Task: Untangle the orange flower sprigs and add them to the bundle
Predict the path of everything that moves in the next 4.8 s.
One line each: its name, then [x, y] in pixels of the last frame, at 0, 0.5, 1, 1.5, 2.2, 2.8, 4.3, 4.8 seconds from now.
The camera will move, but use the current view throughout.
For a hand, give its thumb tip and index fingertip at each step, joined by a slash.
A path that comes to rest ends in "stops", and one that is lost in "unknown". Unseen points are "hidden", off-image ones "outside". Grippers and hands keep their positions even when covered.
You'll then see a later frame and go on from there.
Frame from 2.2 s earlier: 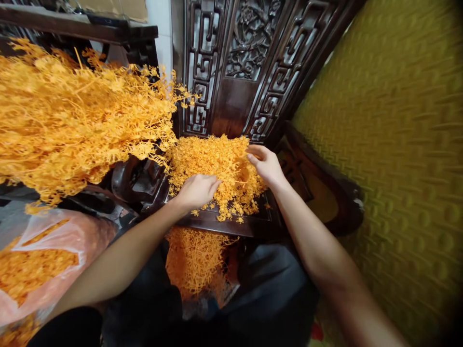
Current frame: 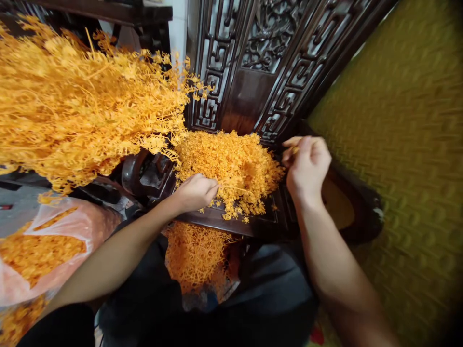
orange flower sprig: [226, 186] [236, 176] [233, 178] [219, 176] [222, 181] [226, 180] [229, 182] [223, 183]
left hand: [218, 186]/[208, 196] [224, 175]/[214, 187] [226, 177]/[215, 189] [212, 177]/[209, 188] [218, 168]/[214, 181] [219, 166]/[215, 183] [223, 179]/[223, 191] [222, 168]/[226, 180]
right hand: [306, 133]/[293, 144] [256, 170]/[250, 172] [236, 180]/[244, 185] [273, 154]/[276, 159] [235, 171]/[233, 169] [252, 157]/[258, 164] unknown

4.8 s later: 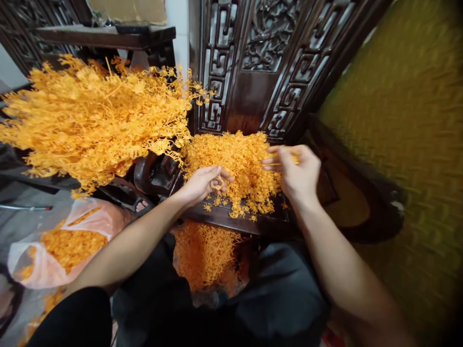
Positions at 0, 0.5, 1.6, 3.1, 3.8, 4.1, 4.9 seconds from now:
orange flower sprig: [224, 181] [230, 187] [258, 274] hidden hidden hidden hidden
orange flower sprig: hidden hidden hidden hidden [189, 93] [245, 101] [331, 167]
orange flower sprig: hidden hidden hidden hidden [153, 67] [214, 99] [317, 185]
left hand: [223, 167]/[227, 178] [232, 176]/[235, 185] [253, 241]/[245, 227] [69, 59]/[70, 40] [99, 66]/[109, 59] [102, 78]/[118, 59] outside/[70, 1]
right hand: [285, 145]/[288, 151] [253, 148]/[262, 141] [279, 176]/[279, 177] unknown

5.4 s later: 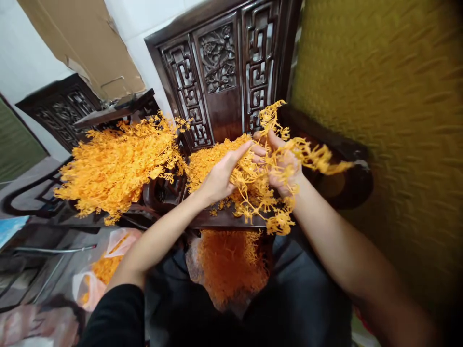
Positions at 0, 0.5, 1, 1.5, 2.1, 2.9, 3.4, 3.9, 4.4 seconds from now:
orange flower sprig: [264, 178] [274, 153] [254, 155] [246, 162] [247, 190] [226, 186] [232, 175] [238, 171] [222, 178]
orange flower sprig: [289, 159] [92, 90] [114, 121] hidden hidden hidden hidden hidden hidden
left hand: [254, 176]/[255, 147] [90, 82]/[108, 90] [127, 132]/[103, 130] [165, 126]/[163, 121] [218, 181]/[224, 178] [228, 176]/[221, 156] [232, 180]/[229, 171] [223, 166]/[228, 162] [219, 173]/[213, 177]
right hand: [264, 126]/[252, 144] [280, 130]/[275, 140] [253, 159]/[249, 144] [238, 167]/[236, 145] [232, 188]/[238, 183] [212, 168]/[217, 171] [230, 155]/[239, 161] [237, 158]/[243, 162] [216, 165]/[226, 167]

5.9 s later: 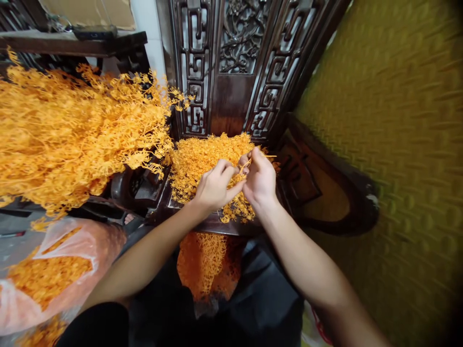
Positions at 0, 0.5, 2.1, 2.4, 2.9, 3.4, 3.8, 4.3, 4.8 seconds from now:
orange flower sprig: [243, 175] [243, 185] [226, 188] [218, 185] [232, 194] [219, 197] [216, 194] [223, 189] [221, 182]
left hand: [244, 180]/[238, 172] [246, 200]/[240, 197] [228, 162]/[239, 162] [213, 155]/[217, 171] [231, 182]/[218, 205] [213, 197]/[211, 201] [216, 194]/[208, 194] [219, 189]/[213, 199] [219, 186]/[212, 193]
right hand: [256, 141]/[253, 158] [270, 141]/[257, 135] [224, 169]/[224, 170] [220, 186]/[218, 179] [259, 142]/[256, 146] [202, 192]/[203, 170] [208, 179]/[215, 179] [249, 141]/[249, 151] [234, 141]/[224, 153]

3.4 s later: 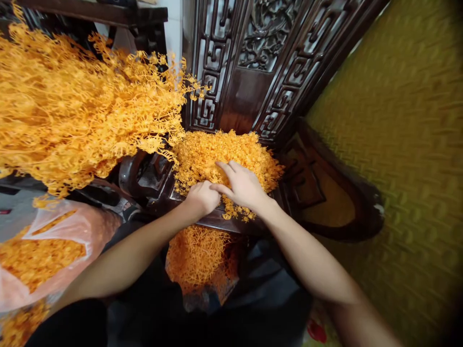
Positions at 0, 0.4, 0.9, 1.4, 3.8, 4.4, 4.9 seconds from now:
orange flower sprig: [226, 193] [223, 190] [232, 185] [230, 178] [232, 162] [232, 168] [231, 172]
left hand: [219, 192]/[216, 196] [224, 189]/[214, 189] [229, 184]/[220, 195] [228, 181]/[218, 188] [232, 159]/[224, 159] [232, 161]/[221, 161] [236, 156]/[225, 156]
right hand: [212, 185]/[214, 163] [218, 173]/[224, 175] [261, 140]/[260, 150] [248, 138]/[235, 149] [243, 144]/[240, 157] [267, 131]/[264, 148] [231, 162]/[234, 161]

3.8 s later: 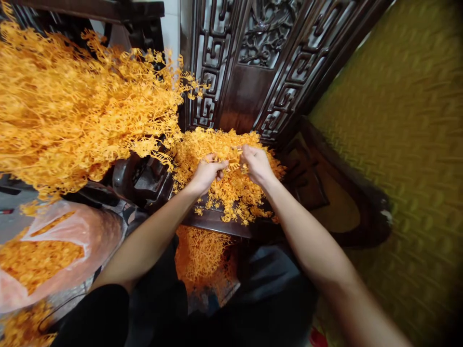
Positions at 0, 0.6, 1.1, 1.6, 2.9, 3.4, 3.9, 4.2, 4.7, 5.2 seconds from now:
orange flower sprig: [230, 164] [230, 171] [230, 174] [235, 170] [221, 184] [228, 182] [208, 170] [210, 177] [218, 177] [228, 183]
left hand: [231, 162]/[222, 161] [230, 163]/[219, 163] [235, 157]/[224, 158] [237, 158]/[230, 158] [234, 196]/[225, 194] [248, 183]/[225, 199] [224, 170]/[199, 192] [235, 202]/[212, 189] [244, 204]/[217, 195] [237, 189]/[215, 207]
right hand: [242, 145]/[239, 159] [267, 131]/[264, 149] [230, 164]/[233, 163] [240, 169]/[242, 172] [229, 205]/[228, 178] [239, 170]/[240, 178] [299, 144]/[297, 150] [261, 161]/[255, 161] [248, 155]/[235, 155] [271, 134]/[274, 150]

